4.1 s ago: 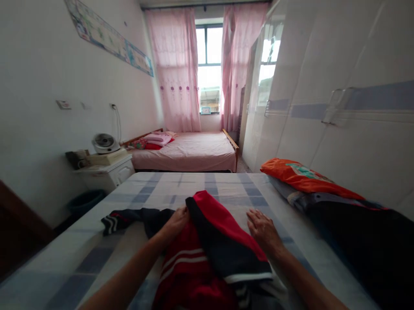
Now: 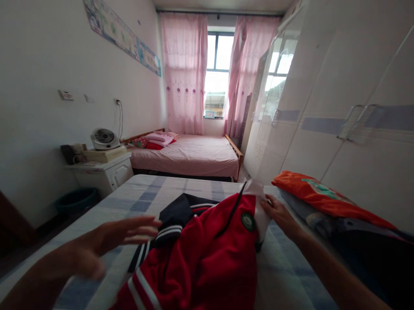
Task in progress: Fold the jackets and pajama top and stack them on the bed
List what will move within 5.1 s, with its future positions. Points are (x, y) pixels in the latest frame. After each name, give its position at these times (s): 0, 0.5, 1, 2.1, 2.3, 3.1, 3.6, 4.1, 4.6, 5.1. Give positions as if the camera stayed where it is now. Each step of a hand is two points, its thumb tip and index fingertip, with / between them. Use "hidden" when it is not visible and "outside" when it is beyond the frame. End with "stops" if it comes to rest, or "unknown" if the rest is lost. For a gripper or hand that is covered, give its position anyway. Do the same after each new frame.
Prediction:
red and navy track jacket: (206, 251) (213, 248) (215, 238) (200, 240) (198, 242) (223, 259) (222, 235) (219, 234) (211, 241) (218, 241)
right hand: (263, 193)/(260, 189) (278, 212)/(271, 200) (263, 196)/(263, 190) (276, 205)/(275, 197) (259, 250)/(259, 256) (320, 283)/(308, 275) (276, 217)/(271, 212) (289, 176)/(289, 174) (248, 247)/(241, 245) (266, 239)/(260, 235)

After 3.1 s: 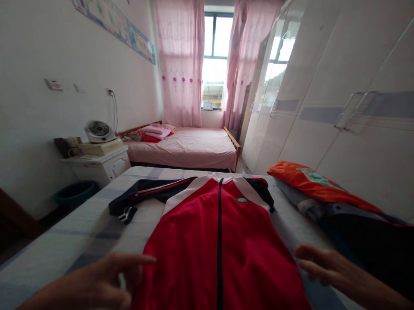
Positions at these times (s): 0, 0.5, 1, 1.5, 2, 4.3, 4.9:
red and navy track jacket: (217, 241) (217, 222) (214, 219) (206, 226) (212, 226) (213, 226) (208, 217)
left hand: (143, 273)/(156, 250) (168, 189)/(167, 182) (151, 177)/(151, 170) (175, 218)/(179, 212) (213, 203)/(218, 202) (199, 225)/(201, 227) (196, 177)/(196, 175)
right hand: (305, 259)/(294, 253) (269, 204)/(265, 200) (283, 164)/(283, 162) (240, 231)/(234, 229) (258, 223)/(253, 220) unknown

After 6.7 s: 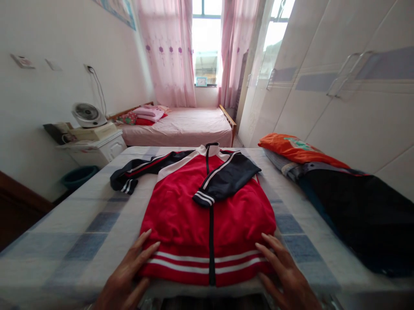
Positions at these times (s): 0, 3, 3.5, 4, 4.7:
red and navy track jacket: (210, 214) (205, 184) (206, 176) (209, 187) (210, 187)
left hand: (148, 268)/(159, 244) (216, 203)/(223, 203) unknown
right hand: (265, 270)/(256, 246) (222, 151)/(217, 147) (228, 148)/(223, 145) (239, 171)/(239, 169) (243, 165)/(239, 160)

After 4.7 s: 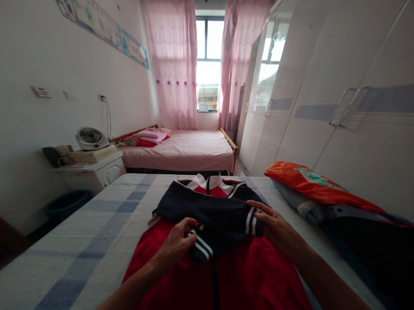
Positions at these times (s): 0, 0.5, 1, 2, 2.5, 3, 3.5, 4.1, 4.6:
red and navy track jacket: (212, 239) (212, 240) (209, 229) (203, 219) (210, 251) outside outside outside outside
left hand: (196, 237)/(200, 227) (175, 222)/(180, 223) (210, 227)/(215, 213) (214, 236)/(216, 217) (209, 239)/(214, 226) (175, 242)/(185, 222) (158, 248)/(163, 253) outside/(119, 272) outside
right hand: (255, 214)/(248, 203) (259, 228)/(251, 218) (230, 223)/(224, 217) (214, 175)/(216, 176) (213, 223)/(210, 219) outside outside/(299, 288) (286, 268)/(296, 252) (304, 268)/(304, 249)

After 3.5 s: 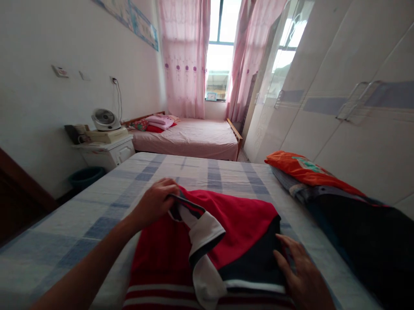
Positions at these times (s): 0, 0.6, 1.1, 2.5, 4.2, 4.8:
red and navy track jacket: (213, 245) (209, 243) (212, 243) (212, 225) (261, 211) (257, 216)
left hand: (174, 197)/(177, 202) (147, 232)/(145, 212) outside (165, 208)/(164, 216) (265, 279)/(274, 251) (245, 259)/(253, 240)
right hand: (278, 251)/(276, 236) (269, 224)/(280, 218) (284, 226)/(287, 217) (237, 188)/(238, 175) (280, 240)/(267, 214) (254, 205)/(257, 193)

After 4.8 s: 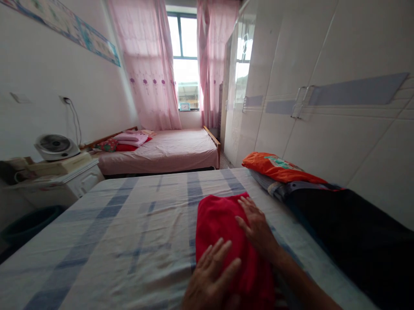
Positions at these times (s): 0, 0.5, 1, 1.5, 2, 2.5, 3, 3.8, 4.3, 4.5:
red and navy track jacket: (233, 245) (241, 251) (312, 238) (389, 223) (365, 215) stops
left hand: (235, 291)/(240, 264) (217, 248)/(219, 244) (219, 252)/(221, 249) (221, 258)/(221, 254) outside (181, 247)/(183, 235) (181, 240)/(181, 226) (197, 242)/(196, 249) (198, 248)/(200, 252) (198, 248)/(201, 251)
right hand: (237, 217)/(238, 202) (258, 235)/(250, 233) unknown

